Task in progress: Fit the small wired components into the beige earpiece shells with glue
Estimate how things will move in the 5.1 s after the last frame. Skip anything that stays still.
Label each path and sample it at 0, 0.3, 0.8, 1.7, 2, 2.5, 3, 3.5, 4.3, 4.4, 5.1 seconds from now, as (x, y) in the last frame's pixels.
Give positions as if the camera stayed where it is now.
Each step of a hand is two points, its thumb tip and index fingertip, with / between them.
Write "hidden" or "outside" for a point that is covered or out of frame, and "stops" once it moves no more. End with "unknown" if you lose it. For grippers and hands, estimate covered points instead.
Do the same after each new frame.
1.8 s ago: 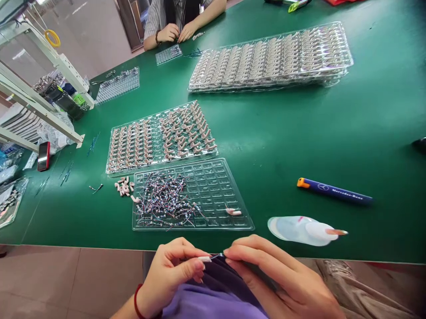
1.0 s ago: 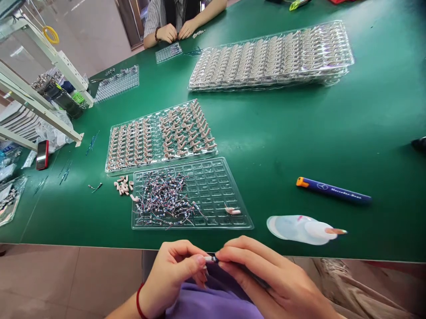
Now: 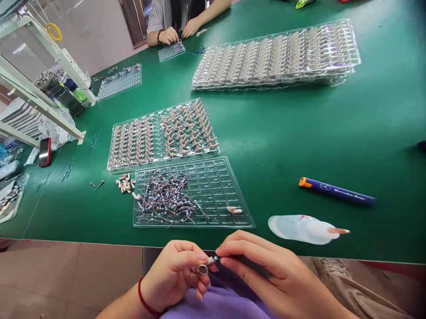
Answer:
beige earpiece shell: (205, 267) (207, 268) (207, 270) (212, 273) (211, 272) (202, 268) (210, 277) (205, 276) (200, 279) (200, 280) (204, 256)
small wired component: (216, 259) (217, 260) (219, 261) (219, 263) (220, 263) (224, 254) (222, 260) (220, 258) (218, 254) (218, 254) (226, 251)
left hand: (210, 255)/(208, 266) (212, 259)/(208, 268) (212, 259)/(210, 271) (216, 260)/(212, 271) (215, 260)/(211, 270) (206, 255)/(207, 264) (220, 266)/(220, 268) (220, 263)/(214, 269) (215, 262)/(208, 269) (213, 263)/(209, 270) (209, 260)/(206, 254)
right hand: (226, 255)/(219, 264) (227, 258)/(218, 267) (229, 261)/(220, 266) (222, 261)/(218, 270) (222, 262)/(216, 270) (233, 249)/(232, 257) (229, 257)/(223, 263) (231, 256)/(224, 261) (229, 253)/(226, 258) (228, 251)/(225, 257) (240, 249)/(237, 253)

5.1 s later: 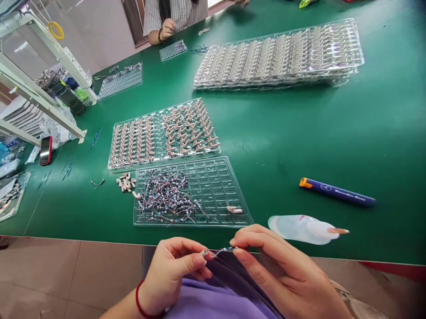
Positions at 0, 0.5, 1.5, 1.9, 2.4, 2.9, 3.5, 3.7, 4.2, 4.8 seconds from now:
beige earpiece shell: (204, 254) (206, 256) (209, 260) (205, 268) (204, 268) (206, 271) (207, 274) (208, 274) (210, 276) (210, 273)
small wired component: (226, 250) (222, 249) (219, 255) (216, 255) (218, 258) (220, 261) (221, 265) (222, 265) (219, 268) (219, 263)
left hand: (208, 259)/(206, 253) (210, 259)/(207, 258) (211, 255)/(210, 260) (211, 254)/(207, 261) (210, 254)/(208, 263) (213, 258)/(210, 266) (214, 260)/(211, 268) (214, 260)/(211, 268) (218, 264)/(212, 269) (215, 259)/(211, 265)
right hand: (240, 248)/(236, 252) (235, 249)/(231, 253) (233, 255)/(226, 259) (228, 252)/(223, 260) (227, 255)/(225, 266) (233, 262)/(224, 266) (232, 264)/(225, 270) (234, 264)/(226, 270) (226, 264)/(221, 275) (225, 259)/(219, 268)

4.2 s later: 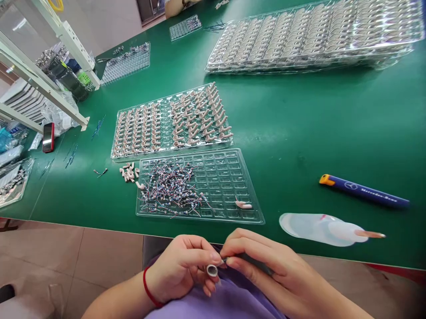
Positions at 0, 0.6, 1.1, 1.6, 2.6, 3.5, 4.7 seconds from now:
beige earpiece shell: (213, 269) (213, 265) (212, 261) (211, 272) (208, 276) (208, 264) (207, 264)
small wired component: (223, 261) (223, 256) (228, 249) (226, 251) (229, 243) (224, 244) (225, 244)
left hand: (223, 257)/(215, 261) (220, 252)/(214, 257) (220, 252)/(216, 248) (225, 261)/(219, 260) (219, 261)/(213, 260) (212, 254)/(214, 257) (213, 253)/(217, 258)
right hand: (230, 258)/(225, 268) (229, 252)/(223, 261) (244, 246)/(236, 251) (242, 246)/(231, 252) (245, 242)/(235, 244) stops

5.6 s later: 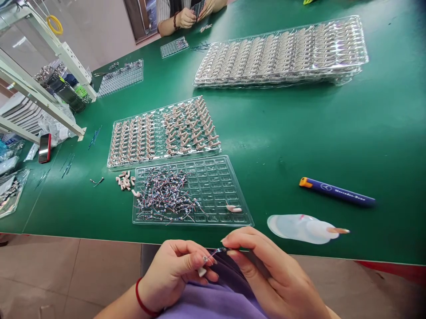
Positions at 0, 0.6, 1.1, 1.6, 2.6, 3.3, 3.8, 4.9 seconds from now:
beige earpiece shell: (202, 270) (205, 271) (204, 270) (203, 272) (204, 272) (207, 259) (208, 263) (207, 265)
small wired component: (220, 251) (216, 252) (214, 254) (213, 259) (216, 260) (217, 256) hidden (215, 258)
left hand: (206, 256)/(211, 262) (207, 258)/(210, 264) (209, 253)/(206, 265) (210, 253)/(203, 265) (211, 255)/(204, 266) (200, 256)/(205, 251) (213, 276)/(205, 261) (208, 258)/(201, 264)
right hand: (237, 249)/(227, 252) (232, 251)/(224, 255) (226, 251)/(219, 259) (228, 256)/(218, 267) (224, 255)/(222, 267) (219, 252)/(220, 263) (212, 264)/(211, 263) (231, 262)/(223, 263)

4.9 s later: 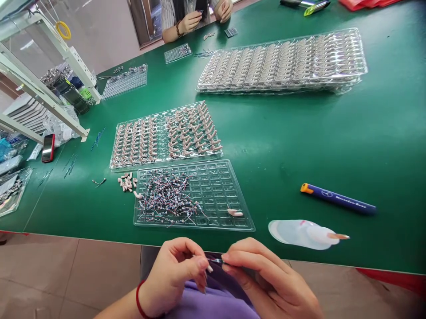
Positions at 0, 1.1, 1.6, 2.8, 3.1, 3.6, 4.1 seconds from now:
beige earpiece shell: (208, 268) (196, 254) (197, 254) (209, 261) (207, 261) (211, 266) (211, 266)
small wired component: (217, 261) (216, 256) (218, 251) (217, 258) (218, 259) (219, 262) (219, 265)
left hand: (210, 260)/(202, 267) (192, 250)/(197, 248) (198, 255)/(198, 252) (203, 256)/(209, 258) (200, 249)/(207, 255) (214, 272)/(212, 269) (213, 272)/(214, 270)
right hand: (232, 266)/(225, 265) (229, 260)/(228, 265) (238, 259)/(232, 258) (224, 262)/(219, 263) (219, 259)/(210, 258) (222, 262)/(216, 264) (224, 266)/(220, 269)

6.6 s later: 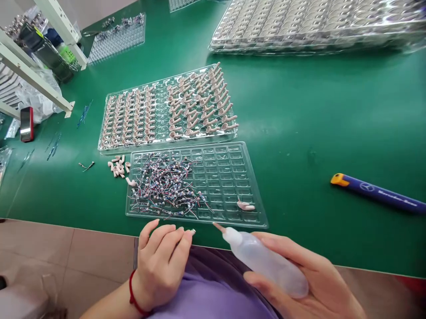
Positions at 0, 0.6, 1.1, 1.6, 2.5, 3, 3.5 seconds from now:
beige earpiece shell: (192, 232) (192, 232) (192, 232) (192, 232) (192, 232) (192, 233) (199, 245)
translucent glue bottle with needle tip: (266, 261) (258, 271) (256, 271) (257, 271) (258, 272) (295, 246) (331, 222)
left hand: (183, 240)/(191, 235) (184, 240)/(193, 235) (185, 240)/(192, 236) (184, 240)/(193, 236) (185, 239)/(192, 235) (184, 239)/(193, 236) (188, 248)/(197, 244)
right hand: (248, 267)/(254, 241) (250, 270)/(246, 254) (249, 271)/(245, 254) (252, 269)/(246, 254) (251, 270)/(248, 253) unknown

